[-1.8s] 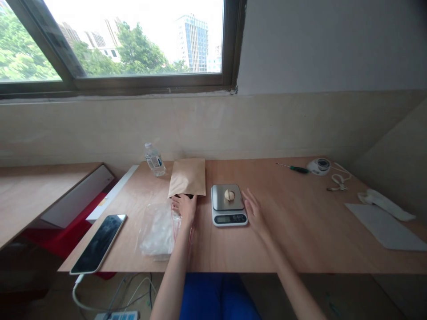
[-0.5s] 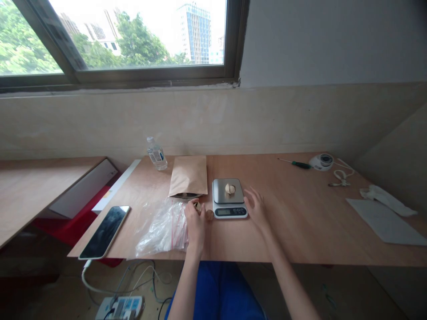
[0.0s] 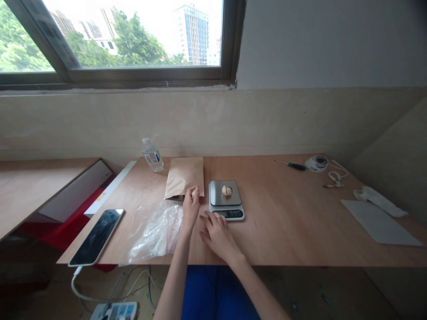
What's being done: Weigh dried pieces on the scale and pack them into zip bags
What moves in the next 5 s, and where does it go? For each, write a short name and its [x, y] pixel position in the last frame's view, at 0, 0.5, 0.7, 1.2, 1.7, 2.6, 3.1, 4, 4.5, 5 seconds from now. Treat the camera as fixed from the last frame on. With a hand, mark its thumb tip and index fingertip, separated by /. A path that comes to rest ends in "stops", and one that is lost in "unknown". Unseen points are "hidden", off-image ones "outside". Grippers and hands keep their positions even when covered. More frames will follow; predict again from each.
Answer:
brown dried piece: [216, 220] [225, 223] [235, 203] [234, 194] [234, 194] [234, 194] [234, 194] [264, 204] stops
tan dried piece: [206, 203] [217, 197] [220, 195] stops
oval pale dried piece: hidden hidden hidden hidden hidden [185, 202] [220, 205] [229, 196] stops
left hand: [197, 190]/[200, 189] [219, 189]/[215, 184] [219, 189]/[218, 187] [182, 204]/[183, 199] [190, 197]/[183, 198] [186, 203]/[184, 205] [217, 212]/[214, 212] [188, 203]/[185, 198] [185, 198]/[187, 195] [190, 196]/[188, 195]
right hand: [203, 231]/[200, 218] [222, 225]/[221, 216] [235, 200]/[237, 192] [244, 194]/[244, 188] [258, 207]/[256, 201] [259, 207]/[256, 202] [240, 200]/[241, 190] [256, 200]/[261, 198] stops

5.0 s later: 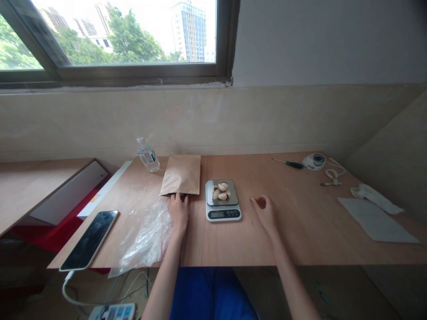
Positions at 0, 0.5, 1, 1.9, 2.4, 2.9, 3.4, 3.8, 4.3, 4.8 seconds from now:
brown dried piece: [262, 203] [262, 203] [262, 203] [262, 203] [260, 202] [261, 203] [261, 203] [267, 202] [270, 203] [274, 205]
clear zip bag: hidden hidden hidden hidden hidden hidden hidden [153, 231] [159, 217] [199, 220]
dark-tipped dried piece: hidden hidden [178, 204] [217, 199] stops
left hand: [186, 196]/[184, 195] [184, 200]/[183, 202] [180, 197]/[181, 200] [210, 201]/[210, 202] [189, 209]/[192, 207] [191, 212]/[195, 209] [192, 213]/[196, 210] [162, 226]/[149, 222] [162, 219]/[161, 213] [179, 215]/[179, 205]
right hand: [252, 199]/[257, 198] [253, 199]/[258, 198] [253, 199]/[257, 199] [252, 199]/[257, 199] [253, 200]/[257, 198] [253, 200]/[257, 199] [253, 200]/[257, 199] [262, 199]/[264, 197] [261, 204]/[259, 198] [223, 216]/[220, 215]

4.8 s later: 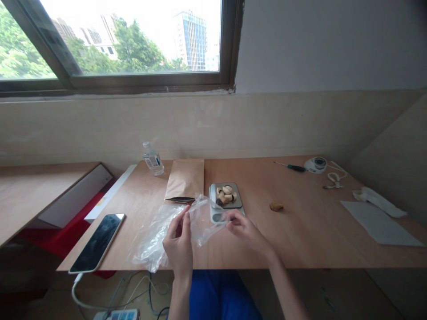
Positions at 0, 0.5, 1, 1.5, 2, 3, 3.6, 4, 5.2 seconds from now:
clear zip bag: [206, 222] [207, 215] [218, 219] [207, 219] [206, 218] [210, 221] [211, 220] [212, 220] [222, 207]
tan dried piece: [221, 195] [221, 195] [221, 195] [221, 195] [224, 194] [230, 193] [220, 197] hidden hidden
oval pale dried piece: [229, 198] [232, 198] [215, 197] [205, 212] [203, 210] hidden hidden hidden hidden
dark-tipped dried piece: [222, 201] [222, 201] [223, 202] [223, 202] [211, 217] hidden hidden hidden hidden
left hand: [186, 217]/[186, 208] [199, 206]/[199, 214] [204, 204]/[203, 212] [193, 206]/[192, 211] stops
right hand: [229, 219]/[225, 218] [235, 201]/[234, 199] [226, 191]/[223, 193] [221, 204]/[222, 201] [219, 199]/[215, 200] [225, 192]/[224, 191] [207, 197]/[209, 193] [203, 205]/[203, 209] [238, 203]/[239, 204]

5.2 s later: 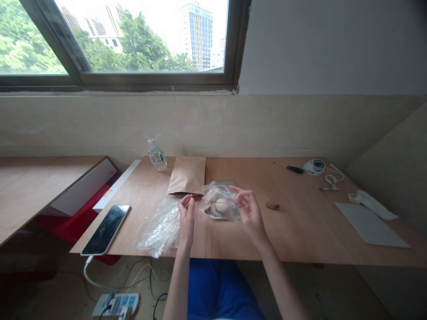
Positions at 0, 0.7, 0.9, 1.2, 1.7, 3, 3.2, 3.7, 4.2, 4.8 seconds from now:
clear zip bag: [221, 203] [218, 219] [218, 219] [221, 221] [225, 223] [231, 222] [231, 222] [230, 223] [228, 221] [229, 214]
left hand: [192, 200]/[192, 196] [198, 209]/[202, 211] [201, 208]/[205, 211] [201, 206]/[206, 213] [206, 212]/[209, 212] [212, 211]/[215, 210] stops
right hand: [236, 200]/[237, 201] [242, 206]/[242, 204] [239, 207]/[236, 204] [240, 207]/[237, 208] [245, 212]/[241, 210] [254, 211]/[253, 211] [255, 211]/[253, 211] [253, 212]/[251, 212] [249, 211]/[246, 210] [248, 208]/[247, 199]

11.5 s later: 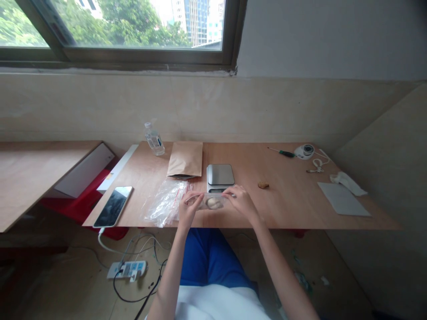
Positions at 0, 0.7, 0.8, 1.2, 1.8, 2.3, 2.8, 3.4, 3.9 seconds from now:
brown dried piece: [263, 186] [263, 186] [263, 186] [263, 186] [263, 186] [263, 182] [263, 179] [226, 169] [220, 172]
clear zip bag: [213, 202] [218, 205] [220, 205] [221, 206] [247, 198] [249, 192] [259, 182] stops
left hand: [204, 196]/[205, 196] [204, 194]/[208, 196] [208, 195]/[212, 197] [206, 193]/[215, 198] [205, 195]/[214, 201] [204, 198]/[211, 205] [251, 221]/[257, 204] [252, 218]/[257, 202] [174, 179]/[178, 165]
right hand: [223, 194]/[222, 197] [231, 193]/[230, 195] [227, 194]/[227, 191] [228, 197]/[226, 200] [248, 195]/[249, 188] [252, 187]/[250, 185] [261, 179]/[260, 177] [224, 171]/[224, 167] [198, 195]/[192, 187]

